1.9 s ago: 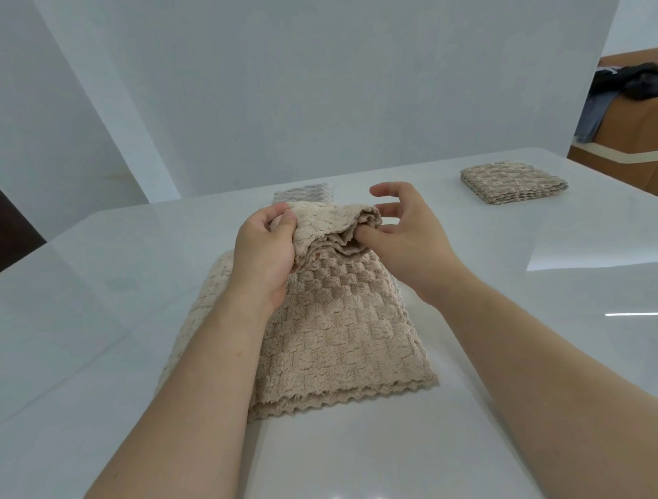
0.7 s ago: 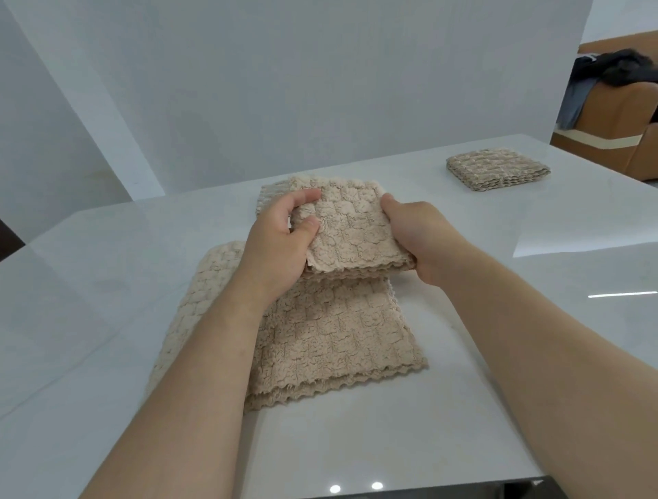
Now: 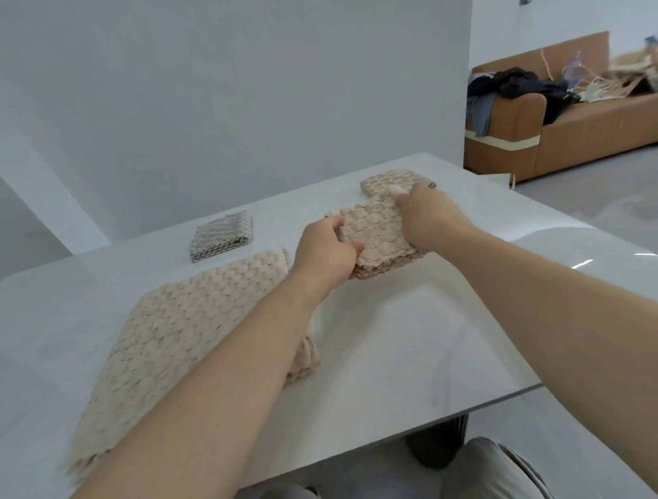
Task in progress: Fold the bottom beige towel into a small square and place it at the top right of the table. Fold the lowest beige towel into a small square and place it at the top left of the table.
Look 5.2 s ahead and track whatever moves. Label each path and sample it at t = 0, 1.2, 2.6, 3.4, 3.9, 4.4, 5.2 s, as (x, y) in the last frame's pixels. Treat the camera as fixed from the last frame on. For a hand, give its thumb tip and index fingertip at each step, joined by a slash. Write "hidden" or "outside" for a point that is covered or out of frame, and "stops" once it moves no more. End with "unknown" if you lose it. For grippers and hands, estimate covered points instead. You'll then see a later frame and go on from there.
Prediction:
beige textured towel: (376, 235) (493, 249) (401, 255) stops
beige textured towel: (185, 329) (185, 329) (219, 336) (212, 338) (211, 339) stops
left hand: (357, 244)/(339, 216) (460, 231)/(437, 222) (159, 302)/(159, 314) (148, 324)/(142, 314) (149, 318)/(141, 302) (149, 318)/(128, 296) (154, 307)/(155, 293)
right hand: (417, 208)/(406, 199) (475, 219)/(462, 213) (267, 261)/(266, 258) (280, 265)/(283, 268) (264, 265)/(256, 263) (266, 268)/(248, 271) (252, 270)/(237, 277)

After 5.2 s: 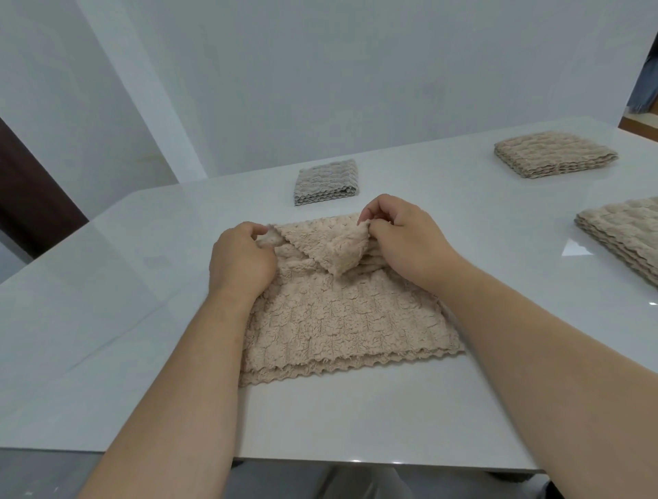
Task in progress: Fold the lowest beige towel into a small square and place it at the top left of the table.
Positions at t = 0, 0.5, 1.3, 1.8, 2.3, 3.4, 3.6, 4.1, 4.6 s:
beige textured towel: (334, 292) (335, 292) (336, 250) (336, 248) (331, 234) (344, 243) (344, 243) (336, 227) (342, 233)
left hand: (265, 242)/(265, 228) (270, 220)/(273, 226) (265, 236)/(267, 191) (262, 208)/(260, 221) (237, 192)/(244, 201) (277, 231)/(270, 231) (282, 238)/(284, 243) (259, 207)/(251, 214) (277, 206)/(276, 210)
right hand: (377, 222)/(361, 226) (347, 213)/(375, 245) (400, 203)/(393, 185) (394, 188)/(404, 208) (400, 199)/(394, 208) (405, 212)/(397, 196) (415, 215)/(399, 199) (409, 187)/(415, 216) (421, 203)/(404, 192)

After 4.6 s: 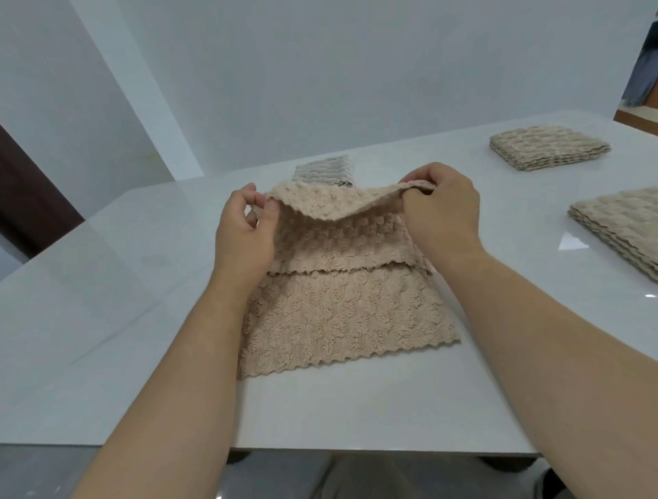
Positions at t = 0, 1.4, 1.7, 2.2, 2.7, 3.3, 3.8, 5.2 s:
beige textured towel: (337, 226) (337, 236) (336, 238) (331, 239) (330, 239) (331, 238) (341, 238) (333, 205)
left hand: (273, 201)/(272, 206) (276, 240)/(274, 235) (274, 246)/(273, 242) (255, 251)/(263, 250) (261, 247)/(259, 237) (325, 227)/(317, 212) (290, 220)/(275, 223) (228, 180)/(226, 175)
right hand: (416, 197)/(399, 186) (416, 219)/(397, 216) (414, 232)/(402, 227) (376, 234)/(364, 230) (376, 248)/(369, 251) (341, 231)/(350, 210) (386, 214)/(411, 202) (412, 154)/(421, 163)

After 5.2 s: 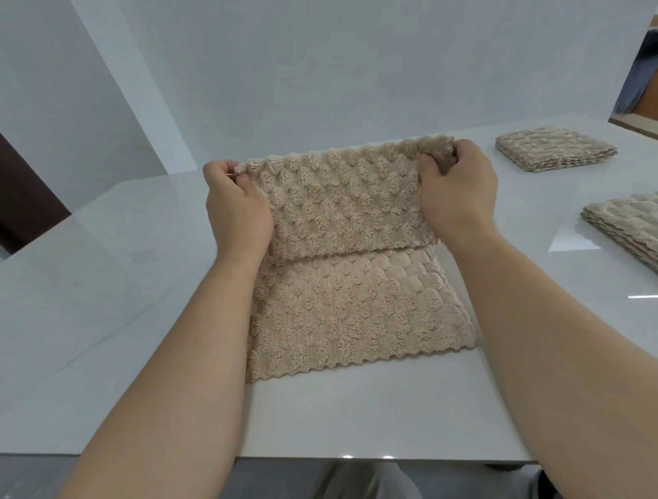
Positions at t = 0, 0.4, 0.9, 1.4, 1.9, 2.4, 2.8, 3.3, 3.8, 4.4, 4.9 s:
beige textured towel: (345, 202) (348, 193) (339, 195) (338, 202) (340, 209) (339, 196) (334, 194) (321, 192) (343, 204) (349, 213) (336, 214)
left hand: (236, 172)/(234, 168) (242, 158)/(231, 158) (313, 154)/(314, 150) (322, 154)/(303, 144) (343, 153)/(307, 143) (292, 161)/(312, 139) (282, 157)/(298, 141) (254, 158)/(259, 129) (285, 140)/(292, 157) (308, 153)/(306, 186) (294, 187)/(304, 209)
right hand: (429, 151)/(437, 160) (435, 131)/(446, 136) (357, 162)/(356, 157) (343, 168)/(338, 156) (351, 184)/(338, 165) (373, 176)/(381, 123) (367, 175)/(374, 171) (357, 149)/(372, 150) (374, 139)/(385, 172) (389, 143)/(393, 150) (373, 148)/(377, 170)

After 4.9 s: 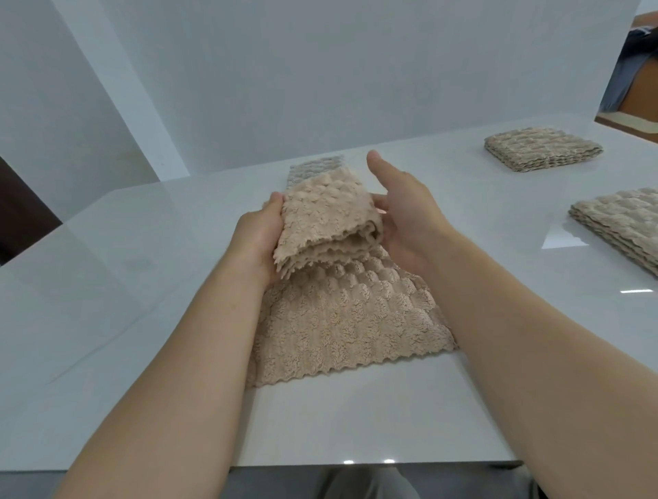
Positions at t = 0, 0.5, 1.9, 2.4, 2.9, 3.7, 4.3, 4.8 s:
beige textured towel: (327, 218) (320, 212) (310, 222) (328, 208) (331, 211) (311, 208) (161, 189) (150, 195)
left hand: (285, 191)/(295, 213) (272, 193)/(287, 207) (270, 195)/(285, 203) (305, 194)/(298, 171) (306, 207)/(311, 181) (300, 223)/(298, 181) (151, 206)/(157, 178) (138, 209)/(147, 187)
right hand: (361, 152)/(367, 173) (355, 200)/(367, 155) (353, 230)/(325, 205) (355, 199)/(347, 193) (363, 221)/(351, 181) (348, 226)/(348, 174) (194, 191)/(189, 167) (174, 197)/(169, 196)

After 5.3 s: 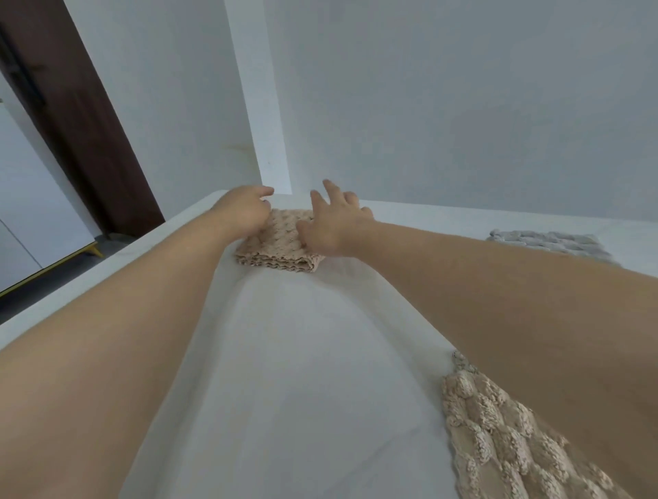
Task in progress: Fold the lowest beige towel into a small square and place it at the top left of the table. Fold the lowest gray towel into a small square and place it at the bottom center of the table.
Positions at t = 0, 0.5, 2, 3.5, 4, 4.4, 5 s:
beige textured towel: (283, 240) (296, 242) (322, 259) stops
beige textured towel: (509, 448) (509, 448) (509, 448) (508, 476) (520, 474) (529, 446) (536, 364)
left hand: (261, 204)/(269, 188) (285, 224)/(284, 211) (640, 476)/(570, 409) (523, 457)/(479, 375) (536, 448)/(473, 375) (644, 450)/(592, 416) (650, 459)/(650, 425)
right hand: (305, 221)/(316, 189) (296, 248)/(316, 217) outside outside outside outside outside

